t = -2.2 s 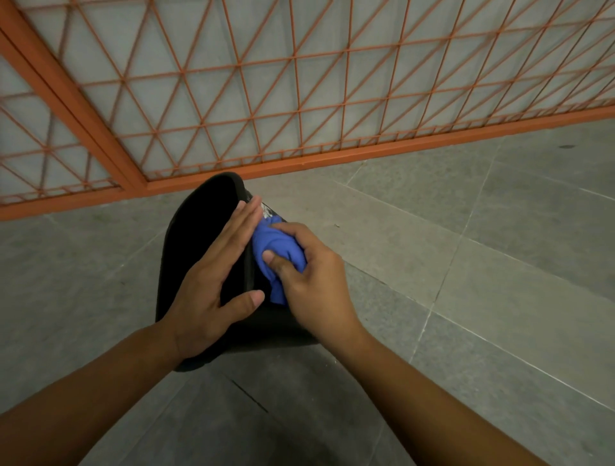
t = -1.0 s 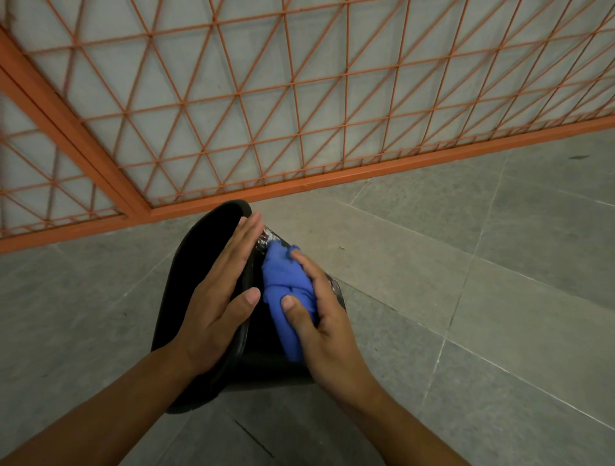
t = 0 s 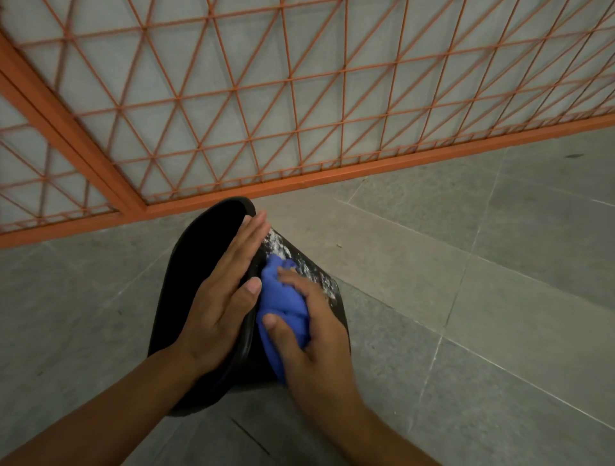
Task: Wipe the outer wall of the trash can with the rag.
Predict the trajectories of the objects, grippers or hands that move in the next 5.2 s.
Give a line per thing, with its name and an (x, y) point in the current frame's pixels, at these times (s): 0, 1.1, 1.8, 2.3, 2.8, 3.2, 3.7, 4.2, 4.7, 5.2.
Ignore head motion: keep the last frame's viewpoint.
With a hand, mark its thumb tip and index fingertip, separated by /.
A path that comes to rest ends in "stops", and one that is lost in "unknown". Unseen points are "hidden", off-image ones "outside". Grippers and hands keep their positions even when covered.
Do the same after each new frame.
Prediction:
black plastic trash can: (244, 309) (243, 308) (259, 310) (258, 305) (255, 307) (258, 305) (247, 309) (247, 309) (244, 310) (242, 313)
blue rag: (283, 307) (285, 306) (311, 257) (292, 256) (300, 252) (309, 251) (298, 268) (288, 262) (285, 261) (292, 256)
left hand: (263, 265)/(265, 219) (261, 258)/(260, 208) (288, 268)/(285, 212) (287, 261)/(267, 198) (282, 258)/(267, 205) (286, 265)/(275, 206) (275, 265)/(269, 206) (278, 263)/(272, 208) (258, 259)/(256, 206) (269, 267)/(266, 208)
right hand: (266, 313)/(274, 273) (266, 301)/(263, 269) (304, 245)/(302, 231) (286, 245)/(283, 225) (292, 238)/(288, 226) (303, 237)/(298, 227) (284, 264)/(280, 242) (278, 252)/(274, 232) (282, 254)/(280, 236) (285, 248)/(282, 231)

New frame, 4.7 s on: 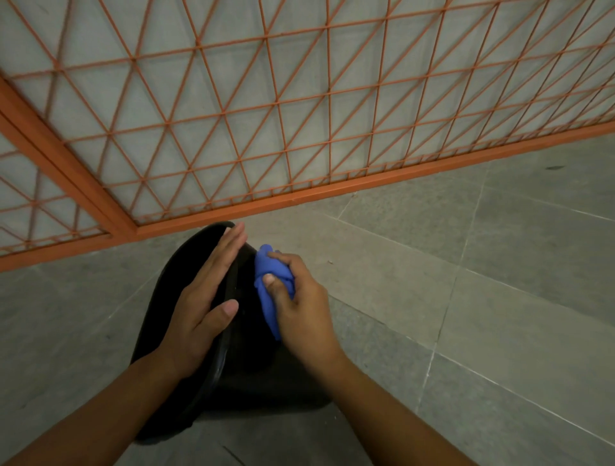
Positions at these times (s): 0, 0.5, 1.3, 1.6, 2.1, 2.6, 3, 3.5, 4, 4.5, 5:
black plastic trash can: (231, 336) (228, 340) (231, 335) (237, 332) (233, 330) (229, 340) (225, 347) (226, 345) (229, 350) (217, 350) (218, 351)
blue rag: (273, 283) (279, 279) (283, 299) (289, 274) (273, 260) (273, 292) (271, 305) (276, 299) (282, 288) (281, 330) (270, 337)
left hand: (242, 286)/(243, 230) (254, 293)/(252, 232) (261, 267)/(246, 210) (258, 267)/(243, 211) (253, 268)/(241, 213) (248, 267)/(237, 216) (246, 267)/(237, 217) (238, 265)/(231, 218) (252, 270)/(244, 218) (238, 271)/(233, 221) (234, 271)/(230, 221)
right hand: (269, 277)/(268, 258) (271, 272)/(269, 253) (271, 301)/(268, 271) (283, 269)/(279, 255) (263, 241)/(255, 237) (262, 282)/(254, 265) (263, 302)/(260, 279) (267, 299)/(267, 278) (278, 285)/(274, 269) (263, 327)/(264, 302) (261, 336)/(259, 307)

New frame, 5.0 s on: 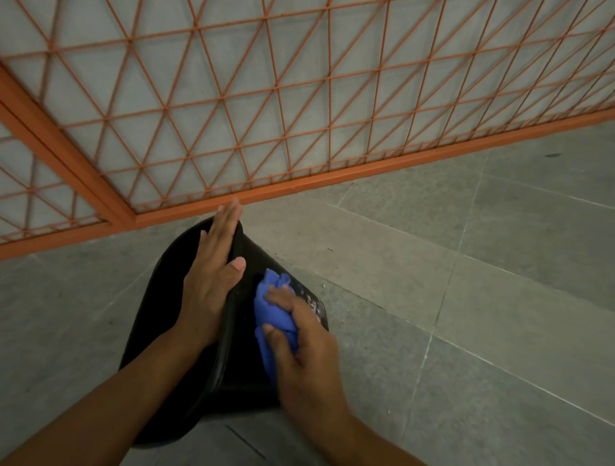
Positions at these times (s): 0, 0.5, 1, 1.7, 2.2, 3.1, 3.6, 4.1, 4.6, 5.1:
black plastic trash can: (223, 331) (221, 326) (218, 329) (216, 330) (216, 330) (215, 332) (213, 332) (214, 334) (206, 352) (187, 360)
blue rag: (275, 317) (284, 314) (287, 306) (313, 312) (316, 307) (314, 295) (311, 303) (305, 303) (302, 313) (303, 331)
left hand: (238, 253)/(233, 204) (235, 253)/(232, 204) (222, 253)/(218, 206) (222, 253)/(215, 205) (223, 252)/(216, 205) (215, 252)/(200, 206) (212, 255)/(199, 209) (217, 252)/(208, 207) (229, 300)/(223, 240) (163, 303)/(181, 241)
right hand: (266, 315)/(263, 288) (278, 309)/(276, 289) (283, 297)/(280, 286) (307, 301)/(308, 295) (314, 298)/(314, 294) (316, 280)/(315, 280) (310, 297)/(312, 295) (300, 294)/(304, 291) (295, 304)/(293, 298) (296, 332)/(299, 316)

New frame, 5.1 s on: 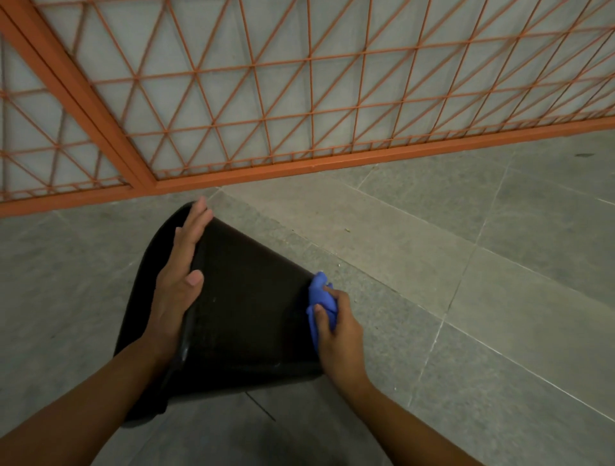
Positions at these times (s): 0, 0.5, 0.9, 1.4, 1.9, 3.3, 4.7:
black plastic trash can: (219, 313) (221, 311) (221, 312) (222, 310) (222, 307) (223, 301) (220, 297)
blue rag: (321, 304) (322, 285) (308, 272) (272, 335) (308, 345) (332, 362) (254, 295)
left hand: (201, 256)/(216, 200) (220, 254)/(226, 202) (199, 252)/(209, 205) (217, 251)/(221, 201) (224, 248)/(224, 202) (215, 243)/(215, 201) (232, 237)/(231, 193)
right hand: (314, 303)/(318, 288) (321, 282)/(320, 279) (309, 269)/(310, 268) (258, 351)/(262, 313) (310, 350)/(314, 323) (329, 358)/(328, 348) (246, 293)/(241, 262)

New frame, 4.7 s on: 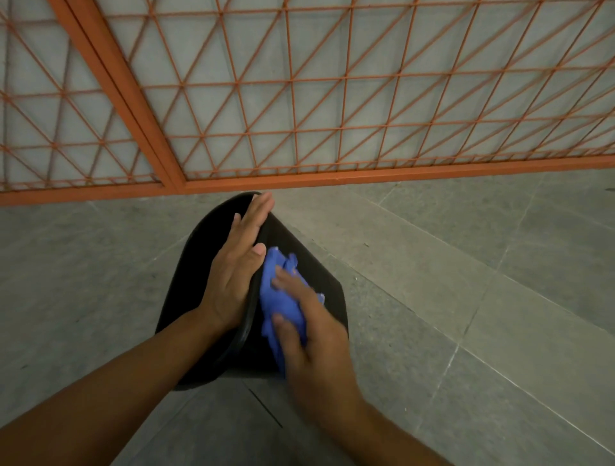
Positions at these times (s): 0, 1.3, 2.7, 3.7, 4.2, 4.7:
black plastic trash can: (248, 298) (256, 296) (255, 300) (281, 296) (267, 300) (250, 305)
blue rag: (283, 300) (299, 271) (310, 267) (350, 281) (333, 283) (311, 287)
left hand: (265, 241)/(267, 200) (278, 240)/(281, 196) (280, 240)/(273, 198) (315, 215)/(328, 187) unknown
right hand: (276, 297)/(273, 267) (295, 264)/(288, 246) (304, 265)/(301, 252) (342, 277)/(346, 260) unknown

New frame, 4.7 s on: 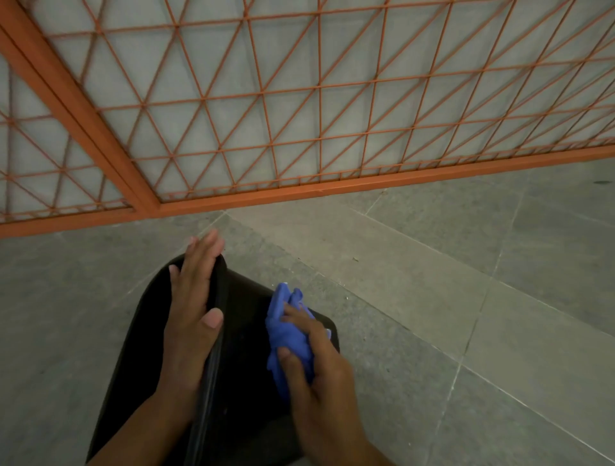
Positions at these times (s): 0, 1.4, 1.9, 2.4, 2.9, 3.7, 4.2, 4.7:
black plastic trash can: (217, 370) (217, 375) (221, 366) (226, 365) (227, 364) (233, 354) (241, 355) (243, 356)
blue rag: (290, 336) (252, 328) (294, 309) (314, 308) (333, 318) (258, 325) (300, 280) (347, 375)
left hand: (224, 294)/(222, 228) (231, 282)/(228, 226) (219, 266)/(207, 221) (220, 271)/(212, 213) (236, 266)/(228, 213) (242, 258)/(245, 211) (263, 264)/(267, 212) (266, 260)/(271, 209)
right hand: (266, 343)/(269, 303) (238, 338)/(231, 300) (280, 298)/(278, 288) (312, 292)/(310, 292) (333, 307)/(332, 306) (255, 319)/(259, 286) (296, 277)/(295, 268) (345, 366)/(347, 356)

